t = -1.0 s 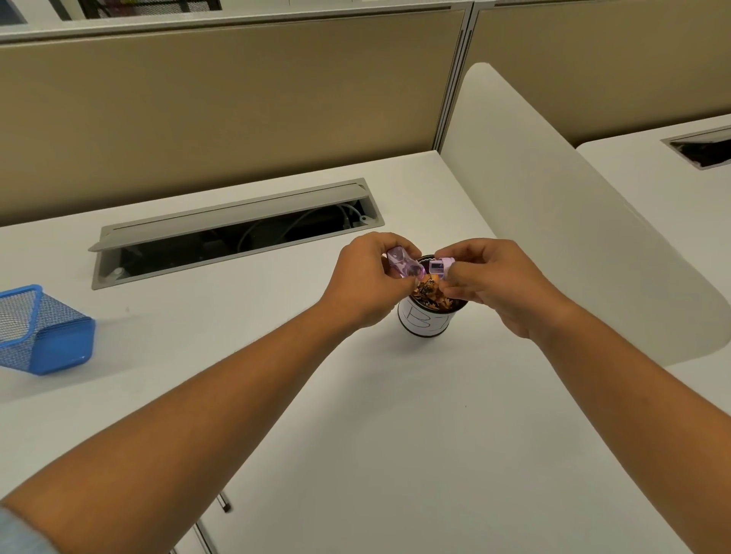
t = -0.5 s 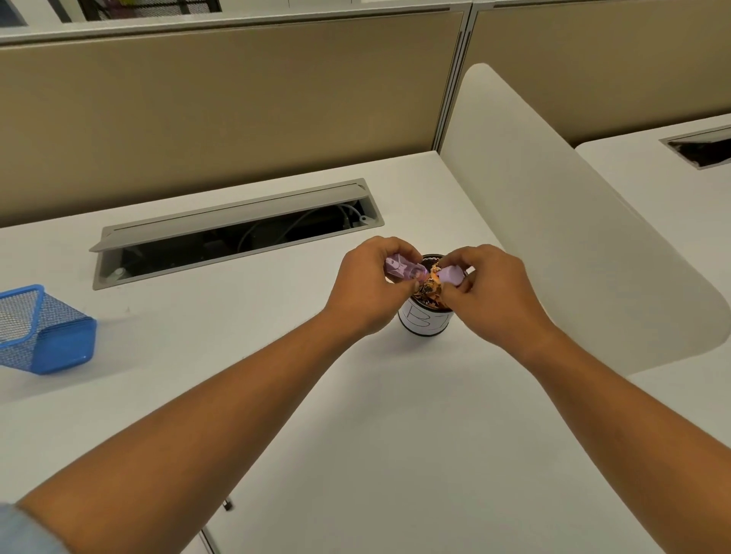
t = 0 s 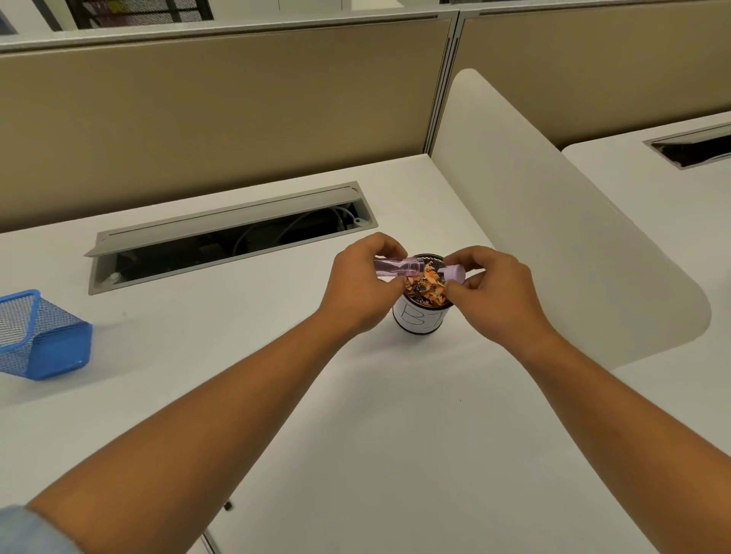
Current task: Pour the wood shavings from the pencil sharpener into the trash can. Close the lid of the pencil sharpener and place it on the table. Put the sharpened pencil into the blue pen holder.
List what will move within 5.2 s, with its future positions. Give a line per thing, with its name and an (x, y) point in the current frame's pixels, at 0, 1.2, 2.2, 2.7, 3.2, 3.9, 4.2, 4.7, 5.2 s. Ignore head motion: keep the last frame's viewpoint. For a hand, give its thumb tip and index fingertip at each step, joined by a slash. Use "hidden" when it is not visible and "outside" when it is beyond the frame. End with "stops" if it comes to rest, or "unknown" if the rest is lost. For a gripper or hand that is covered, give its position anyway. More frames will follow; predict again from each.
clear purple sharpener container: (397, 267) outside outside outside outside outside stops
lilac sharpener lid: (453, 274) outside outside outside outside outside stops
short dark pencil: (228, 505) (228, 505) (228, 505) (228, 505) (228, 505) (228, 505) (228, 505) (228, 505) (211, 447)
left hand: (405, 277)/(404, 256) outside outside outside outside outside outside/(46, 544) outside/(65, 529) (109, 526)/(153, 496)
right hand: (449, 271)/(445, 265) outside outside outside outside outside outside/(97, 521) (208, 469)/(213, 453) (216, 461)/(217, 445)

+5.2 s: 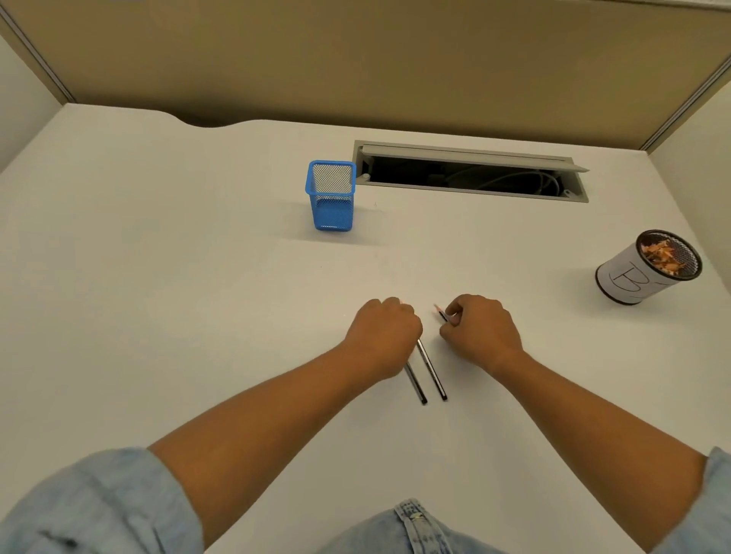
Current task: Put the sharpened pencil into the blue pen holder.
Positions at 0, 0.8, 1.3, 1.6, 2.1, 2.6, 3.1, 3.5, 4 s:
medium-length dark pencil: (412, 377) (409, 372) (408, 334) (347, 223) (313, 159) (319, 180) hidden hidden hidden
long dark striped pencil: (428, 362) (426, 358) (437, 320) (427, 240) (372, 131) (351, 170) (339, 177) hidden hidden
short dark pencil: (444, 318) (436, 310) (442, 290) (455, 207) (399, 115) (366, 151) (347, 165) (337, 171) (344, 148)
left hand: (390, 334)/(411, 330) (388, 331)/(398, 339) (379, 311)/(385, 316) (343, 217)/(346, 215) (311, 149)/(314, 150) (320, 181)/(320, 175) (345, 184)/(335, 158) (337, 184)/(336, 174) (334, 188)/(329, 176)
right hand: (450, 327)/(447, 318) (421, 329)/(426, 334) (428, 314)/(431, 317) (429, 231)/(431, 227) (381, 137)/(380, 132) (352, 172)/(355, 166) (336, 188)/(337, 177) (334, 191)/(335, 182) (357, 162)/(354, 162)

